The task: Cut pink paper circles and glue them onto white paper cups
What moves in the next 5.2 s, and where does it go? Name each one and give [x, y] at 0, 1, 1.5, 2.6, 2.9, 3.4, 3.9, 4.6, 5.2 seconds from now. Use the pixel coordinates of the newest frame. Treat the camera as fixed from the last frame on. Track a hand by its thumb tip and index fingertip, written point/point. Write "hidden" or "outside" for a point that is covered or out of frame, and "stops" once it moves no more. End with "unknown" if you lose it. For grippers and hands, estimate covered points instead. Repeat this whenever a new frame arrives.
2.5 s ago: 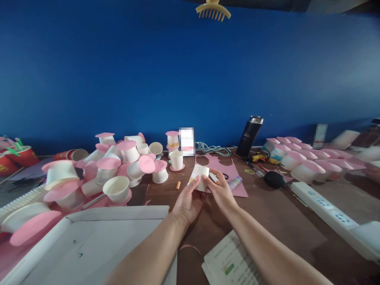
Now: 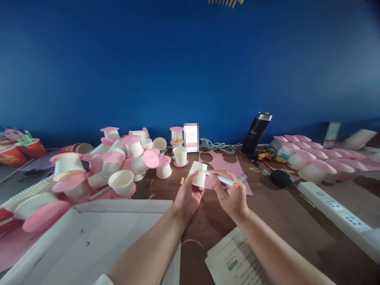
white marker pen with orange end: [224, 180] [225, 178] [217, 175] [226, 174] stops
left hand: [197, 171]/[196, 171] [197, 171]/[196, 171] [200, 172]/[201, 173] [206, 176]/[204, 174] [207, 176]/[204, 175] [206, 176]/[204, 176] [205, 176]/[203, 174] [202, 175]/[199, 173] [201, 175]/[198, 174]

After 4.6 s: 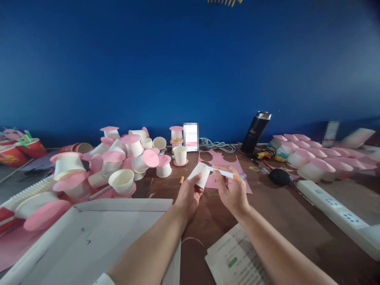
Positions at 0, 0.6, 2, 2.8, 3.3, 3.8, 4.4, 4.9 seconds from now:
left hand: [202, 174]/[199, 172] [201, 174]/[198, 172] [201, 174]/[198, 171] [201, 173]/[199, 171] [201, 173]/[200, 171] [205, 176]/[204, 173] [206, 175]/[206, 173] [204, 173]/[202, 171]

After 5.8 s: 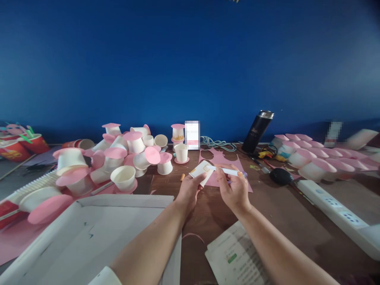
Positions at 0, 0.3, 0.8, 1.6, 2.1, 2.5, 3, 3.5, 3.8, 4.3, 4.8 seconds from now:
white paper cup with orange markings: [203, 173] [203, 173] [203, 173] [201, 172] [200, 172] [201, 172] [201, 172] [201, 172] [201, 172] [197, 166] [201, 165]
right hand: [219, 169]/[215, 166] [219, 169]/[214, 166] [218, 169]/[214, 166] [218, 170]/[213, 167] [218, 170]/[214, 167] [218, 170]/[214, 166] [220, 169]/[216, 165] [217, 170]/[213, 167] [217, 171]/[212, 169] [224, 166]/[222, 161] [212, 169]/[217, 160]

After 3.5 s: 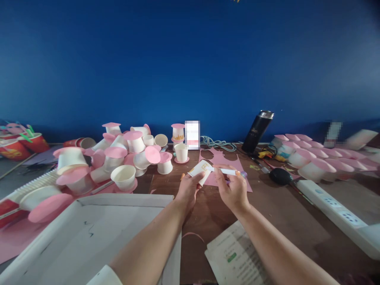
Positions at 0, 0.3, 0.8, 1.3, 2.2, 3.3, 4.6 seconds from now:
white paper cup with orange markings: [201, 172] [201, 172] [197, 166] [201, 164] [214, 161] [202, 164] [201, 165]
white marker pen with orange end: [226, 171] [226, 172] [233, 172] [222, 169] [227, 167] [231, 174] [235, 171]
right hand: [217, 170]/[213, 167] [217, 171]/[212, 169] [224, 166]/[222, 160] [212, 169]/[217, 160] [219, 163]/[221, 158] [222, 171]/[218, 164] [226, 168]/[222, 161]

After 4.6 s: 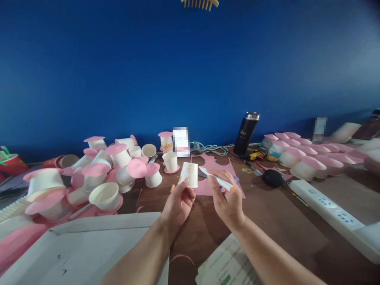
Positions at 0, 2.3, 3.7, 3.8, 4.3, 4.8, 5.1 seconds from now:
white paper cup with orange markings: [189, 175] [230, 239] [189, 175] [189, 175] [189, 176] [185, 172] [185, 172]
white marker pen with orange end: [220, 181] [229, 169] [217, 175] [217, 175] [214, 178] stops
left hand: [188, 180]/[186, 180] [184, 208]/[184, 208] [185, 181]/[184, 182] [185, 181]/[184, 181] [183, 181]/[182, 181] [187, 182]/[184, 182] [191, 182]/[189, 183]
right hand: [212, 178]/[207, 171] [224, 167]/[219, 164] [211, 173]/[208, 167] [211, 174]/[207, 168] [208, 177]/[205, 170] stops

